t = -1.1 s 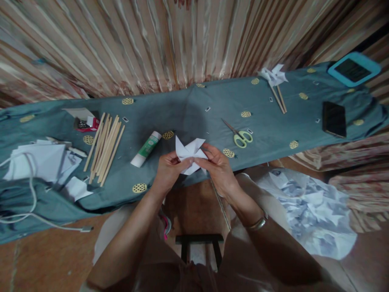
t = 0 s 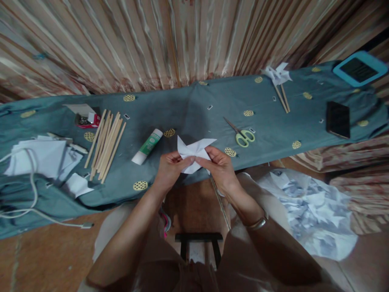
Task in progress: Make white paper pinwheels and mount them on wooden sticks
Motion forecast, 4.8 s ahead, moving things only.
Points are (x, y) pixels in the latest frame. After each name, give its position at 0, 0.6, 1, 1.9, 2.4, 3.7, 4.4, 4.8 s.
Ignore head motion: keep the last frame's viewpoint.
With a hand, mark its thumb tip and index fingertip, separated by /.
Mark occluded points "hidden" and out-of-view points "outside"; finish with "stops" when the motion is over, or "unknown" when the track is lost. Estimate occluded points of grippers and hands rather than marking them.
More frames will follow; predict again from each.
right hand: (194, 159)/(199, 154) (195, 158)/(199, 155) (194, 158)/(199, 156) (193, 157)/(195, 155) (194, 157)/(197, 154) (191, 160)/(192, 158) stops

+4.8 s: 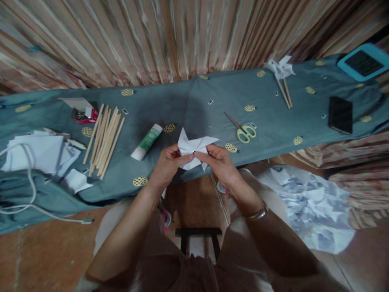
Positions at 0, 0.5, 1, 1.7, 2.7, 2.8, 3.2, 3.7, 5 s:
white paper pinwheel: (194, 151) (193, 151) (193, 153) (190, 153) (189, 150) (189, 149) (190, 149) (196, 149) (190, 162)
wooden stick: (112, 148) (112, 148) (112, 148) (112, 148) (112, 148) (113, 147) (114, 141) (141, 161) (193, 186)
left hand: (198, 157)/(194, 151) (197, 158)/(192, 152) (196, 159)/(192, 153) (193, 158)/(190, 152) (134, 133)/(141, 135) (124, 132)/(124, 130) (118, 139)/(118, 132) (143, 152)/(141, 148) (195, 176)/(195, 187)
right hand: (193, 153)/(194, 154) (191, 154)/(193, 154) (189, 156)/(191, 156) (187, 157)/(188, 157) (188, 152)/(187, 153) (189, 152)/(188, 152) (190, 151)/(187, 149) (198, 153)/(194, 154) (195, 163)/(191, 159)

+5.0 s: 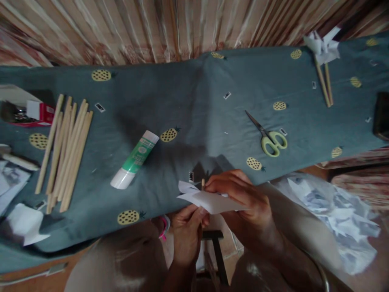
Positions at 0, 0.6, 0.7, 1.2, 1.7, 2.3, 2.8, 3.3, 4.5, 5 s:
white paper pinwheel: (204, 199) (203, 196) (203, 196) (202, 193) (203, 183) (206, 186) (204, 186) (201, 183) (197, 174) (198, 177)
wooden stick: (202, 216) (203, 215) (203, 215) (203, 213) (202, 213) (202, 216) (201, 218) (201, 238) (211, 263) (209, 261)
left hand: (207, 206)/(206, 218) (205, 206)/(207, 219) (205, 206)/(207, 220) (204, 204)/(209, 215) (205, 204)/(210, 213) (203, 208)/(208, 216) (204, 209)/(204, 204) (209, 216)/(203, 203) (216, 227)/(208, 215) (215, 225)/(208, 214)
right hand: (212, 198)/(207, 195) (211, 196)/(207, 192) (211, 196)/(207, 191) (212, 192)/(207, 191) (207, 185)/(206, 189) (209, 188)/(205, 190) (206, 187)/(215, 197) (203, 183)/(211, 190) (195, 178)/(197, 169) (195, 181)/(198, 171)

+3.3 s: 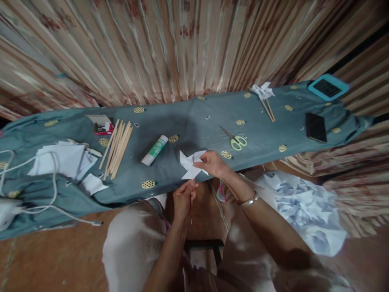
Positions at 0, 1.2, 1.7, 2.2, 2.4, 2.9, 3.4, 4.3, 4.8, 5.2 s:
wooden stick: (192, 191) (195, 196) (195, 196) (195, 195) (195, 195) (196, 194) (197, 194) (197, 193) (197, 197) (197, 198)
left hand: (197, 180)/(195, 179) (200, 183)/(197, 183) (200, 183)/(197, 183) (199, 182)/(198, 182) (199, 182)/(197, 182) (199, 182)/(198, 181) (199, 181)/(199, 180) (200, 180)/(199, 181) (198, 182)/(199, 183) (201, 183)/(200, 186)
right hand: (194, 164)/(200, 169) (189, 163)/(191, 160) (189, 163)/(191, 160) (192, 166)/(194, 163) (192, 166)/(193, 162) (189, 169)/(192, 162) (191, 167)/(192, 161) (191, 166)/(191, 162) (190, 168)/(194, 163) (193, 168)/(196, 163)

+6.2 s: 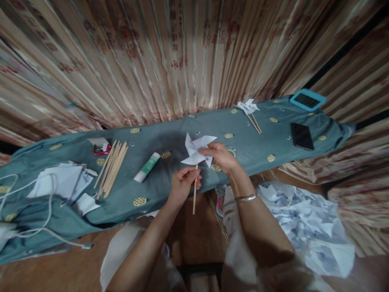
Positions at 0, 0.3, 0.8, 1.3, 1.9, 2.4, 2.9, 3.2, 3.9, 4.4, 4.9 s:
white paper pinwheel: (198, 150) (188, 151) (182, 148) (182, 148) (186, 149) (185, 149) (185, 150) (186, 149) (180, 156) stops
wooden stick: (196, 182) (188, 181) (183, 178) (183, 177) (181, 176) (179, 174) (179, 178) (171, 184) stops
small metal thumbtack: hidden hidden hidden (182, 148) (186, 150) (186, 150) (187, 150) (187, 150) (181, 158) (180, 159) (183, 158)
left hand: (202, 170)/(200, 173) (194, 169)/(192, 172) (188, 165)/(186, 169) (188, 164)/(186, 168) (188, 166)/(187, 168) (185, 164)/(186, 166) (186, 166)/(189, 169) (182, 166)/(182, 166) (180, 157)/(182, 159) (182, 159)/(181, 159) (180, 158)/(177, 158)
right hand: (196, 152)/(200, 154) (187, 152)/(191, 154) (182, 149)/(185, 152) (183, 150)/(187, 155) (185, 151)/(189, 152) (184, 151)/(188, 150) (185, 151)/(187, 148) (186, 151)/(187, 150) (180, 160)/(181, 156) (179, 161)/(179, 156) (183, 157)/(188, 156)

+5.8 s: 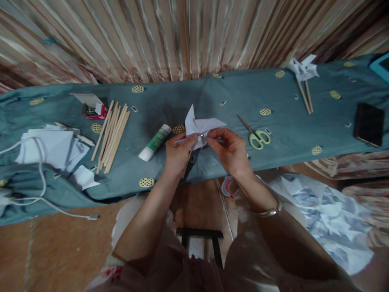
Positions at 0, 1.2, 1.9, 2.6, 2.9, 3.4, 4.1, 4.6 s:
white paper pinwheel: (199, 131) (200, 133) (201, 135) (199, 132) (198, 129) (201, 131) (205, 134) (205, 136)
left hand: (199, 134)/(196, 134) (204, 137)/(201, 138) (202, 139)/(201, 141) (202, 137)/(200, 137) (200, 135)/(195, 135) (203, 138)/(198, 137) (205, 140)/(202, 140) (206, 142)/(204, 141)
right hand: (207, 139)/(209, 138) (205, 143)/(206, 141) (204, 142)/(206, 137) (208, 139)/(210, 133) (229, 131)/(224, 129) (214, 137)/(212, 136) (204, 140)/(211, 132) (204, 141)/(210, 132)

